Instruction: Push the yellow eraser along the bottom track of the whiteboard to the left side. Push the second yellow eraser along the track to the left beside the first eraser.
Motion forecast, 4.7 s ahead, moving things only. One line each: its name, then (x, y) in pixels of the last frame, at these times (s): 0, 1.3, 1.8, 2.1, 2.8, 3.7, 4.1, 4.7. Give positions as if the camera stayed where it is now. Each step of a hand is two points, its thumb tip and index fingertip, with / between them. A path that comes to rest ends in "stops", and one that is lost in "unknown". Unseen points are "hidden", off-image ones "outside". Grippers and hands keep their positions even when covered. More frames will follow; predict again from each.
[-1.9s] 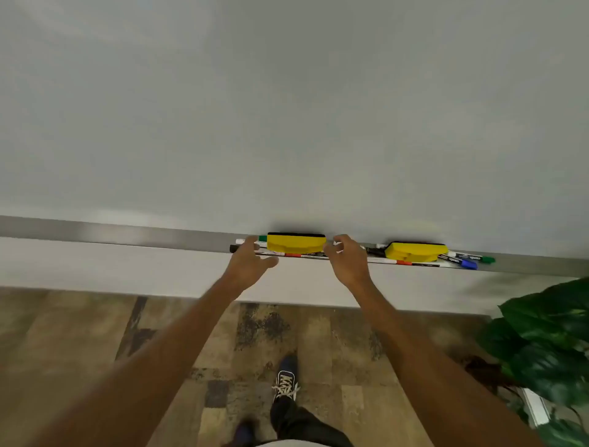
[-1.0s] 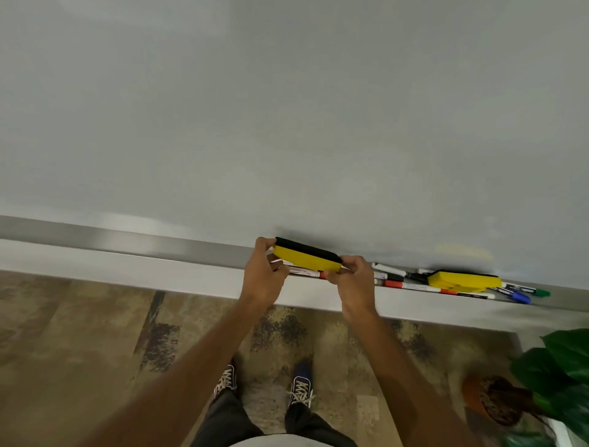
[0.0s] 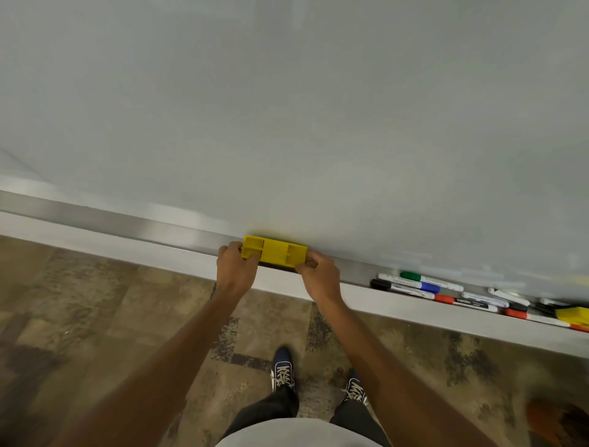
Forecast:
yellow eraser: (274, 253) (254, 250) stops
yellow eraser: (574, 315) (574, 315) (574, 315) outside (564, 309) (530, 300) (460, 285) (360, 270)
left hand: (252, 253)/(246, 249) (341, 267)/(343, 268) (494, 304)/(489, 289) (570, 323)/(558, 297) (580, 322)/(576, 307) (548, 296)/(538, 294) (469, 289)/(458, 273) (349, 277)/(343, 265)
right hand: (297, 267)/(296, 264) (390, 278)/(388, 265) (534, 311)/(535, 294) outside outside outside (506, 313)/(516, 282) (387, 290)/(396, 262)

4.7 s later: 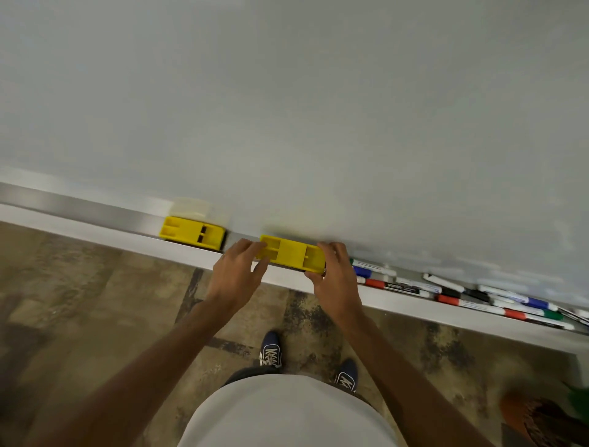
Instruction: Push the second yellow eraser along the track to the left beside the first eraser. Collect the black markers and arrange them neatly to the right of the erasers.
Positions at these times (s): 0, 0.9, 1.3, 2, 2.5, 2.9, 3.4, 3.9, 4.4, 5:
yellow eraser: (292, 253) (254, 246) stops
black-capped markers: (321, 269) (321, 269) (321, 269) (321, 269) (312, 274) (317, 288) (316, 294) (305, 277) (361, 282) (397, 288)
blue-capped marker: (361, 272) (361, 272) (361, 272) (361, 272) (361, 272) (361, 272) (341, 265) (349, 267) (418, 277) (448, 282)
left hand: (266, 258)/(263, 246) (231, 276)/(224, 236) (230, 274)/(219, 237) (276, 275)/(277, 263) (309, 271)/(318, 271) (311, 267)/(317, 276) (326, 278)/(329, 278) (326, 272)/(326, 270) (378, 288)/(375, 288) (410, 289)/(417, 276)
right hand: (307, 272)/(318, 244) (263, 265)/(276, 239) (265, 272)/(278, 251) (325, 279)/(326, 268) (320, 290)/(319, 276) (359, 282)/(362, 277) (368, 288)/(366, 274) (372, 279)/(373, 274) (446, 290)/(445, 280) (472, 299)/(473, 286)

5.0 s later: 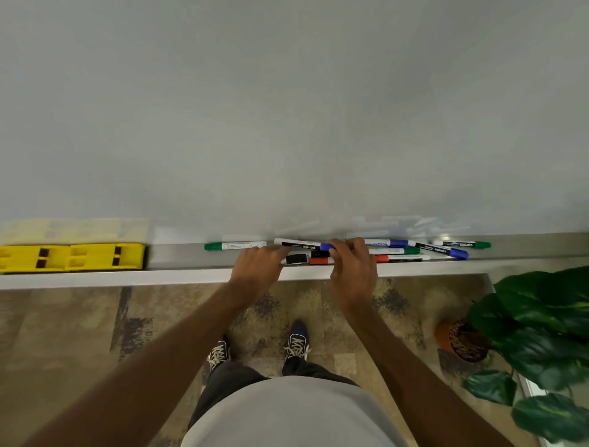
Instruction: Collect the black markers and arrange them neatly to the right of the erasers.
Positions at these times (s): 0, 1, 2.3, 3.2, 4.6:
black-capped markers: (283, 260) (241, 249) (303, 268) (256, 285) (189, 304)
green-capped marker: (236, 245) (236, 245) (236, 245) (236, 245) (234, 258)
left hand: (280, 260)/(287, 245) (220, 255)/(226, 242) (304, 280)/(306, 270) (264, 266)/(268, 265) (192, 292)/(207, 291)
right hand: (334, 255)/(333, 243) (338, 258)/(338, 247) (320, 266)/(317, 258) (346, 248)/(347, 244) (257, 256)/(253, 258)

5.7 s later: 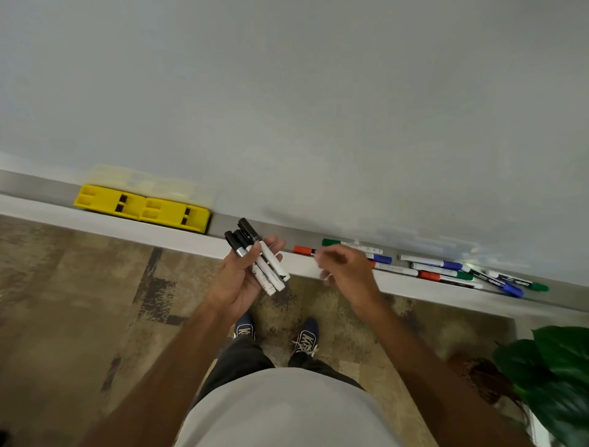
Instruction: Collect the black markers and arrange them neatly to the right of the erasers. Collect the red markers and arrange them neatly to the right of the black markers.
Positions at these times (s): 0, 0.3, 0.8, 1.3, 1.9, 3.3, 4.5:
black-capped markers: (258, 258) (253, 253) (246, 248) (232, 242) (244, 231) (237, 229) (238, 230)
red-capped markers: (313, 253) (313, 253) (313, 253) (313, 253) (313, 253) (313, 253) (323, 262)
left hand: (261, 246)/(269, 241) (257, 241)/(262, 233) (239, 237)/(221, 214) (222, 233)/(210, 215) (177, 233)/(168, 222) (239, 261)/(234, 222) (330, 258)/(329, 256)
right hand: (317, 257)/(317, 255) (271, 266)/(271, 257) (265, 262)/(267, 251) (252, 252)/(256, 247) (264, 242)/(266, 237) (290, 239)/(287, 235) (392, 278)/(394, 260)

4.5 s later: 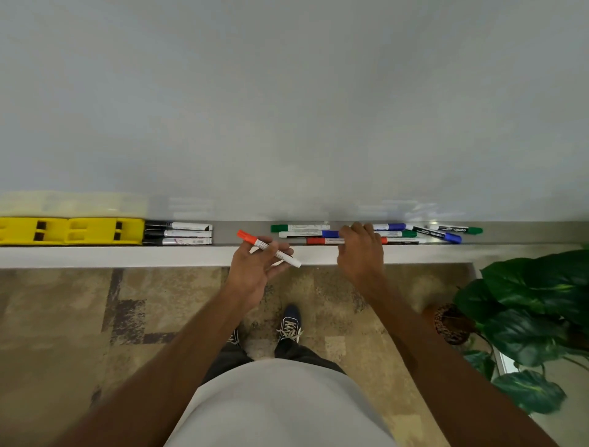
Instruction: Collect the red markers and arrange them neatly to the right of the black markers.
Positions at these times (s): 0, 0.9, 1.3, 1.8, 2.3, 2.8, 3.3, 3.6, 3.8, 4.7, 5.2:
red-capped markers: (269, 249) (329, 245) (330, 248) (336, 252) (342, 253) (329, 245) (273, 243) (257, 249) (258, 249) (270, 248) (267, 246)
blue-capped marker: (310, 234) (310, 234) (310, 234) (310, 234) (310, 234) (310, 234) (303, 239) (300, 242) (304, 244) (337, 237) (349, 238)
green-capped marker: (300, 228) (300, 228) (300, 228) (300, 228) (300, 228) (300, 228) (301, 234) (297, 235) (301, 240) (336, 229) (343, 230)
left hand: (275, 244)/(274, 242) (329, 241)/(337, 238) (329, 244)/(334, 243) (337, 247)/(339, 247) (340, 247)/(344, 248) (329, 241)/(331, 237) (275, 239)/(273, 238) (259, 247)/(257, 245) (262, 247)/(260, 246) (271, 246)/(270, 245) (270, 243)/(271, 242)
right hand: (342, 250)/(341, 232) (339, 246)/(335, 244) (396, 250)/(387, 238) (395, 246)/(388, 233) (375, 239)/(372, 231) (324, 228)/(323, 226) (315, 239)/(305, 230) (314, 245)/(310, 235) (317, 242)/(310, 233) (348, 237)/(346, 225) (299, 248)/(298, 244)

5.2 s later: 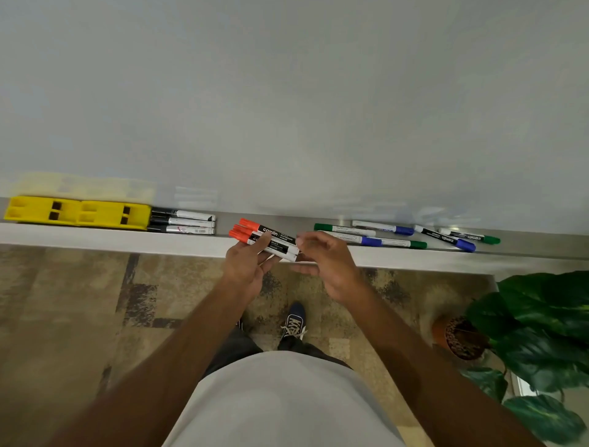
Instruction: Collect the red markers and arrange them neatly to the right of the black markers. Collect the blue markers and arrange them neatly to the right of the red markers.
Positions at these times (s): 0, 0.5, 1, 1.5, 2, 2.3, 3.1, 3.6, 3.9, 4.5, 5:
red-capped markers: (265, 240) (264, 237) (251, 228) (249, 226) stops
blue-capped marker: (354, 239) (354, 239) (354, 239) (354, 239) (354, 239) (354, 239) (338, 239) (309, 236) (299, 245) (277, 249) (296, 241)
left hand: (269, 236)/(270, 236) (246, 226)/(234, 214) (221, 225)/(202, 216) (257, 253)/(240, 212) (253, 262)/(241, 222) (249, 266)/(237, 223) (268, 258)/(262, 219) (306, 257)/(300, 230) (308, 246)/(307, 248) (283, 245)/(281, 244) (299, 237)/(303, 238)
right hand: (296, 244)/(296, 240) (289, 245)/(290, 235) (272, 236)/(275, 228) (264, 229)/(267, 220) (255, 216)/(262, 229) (264, 212)/(258, 223) (338, 238)/(335, 233) (314, 240)/(310, 233) (303, 230)/(303, 226) (345, 234)/(345, 226) (382, 239)/(374, 230)

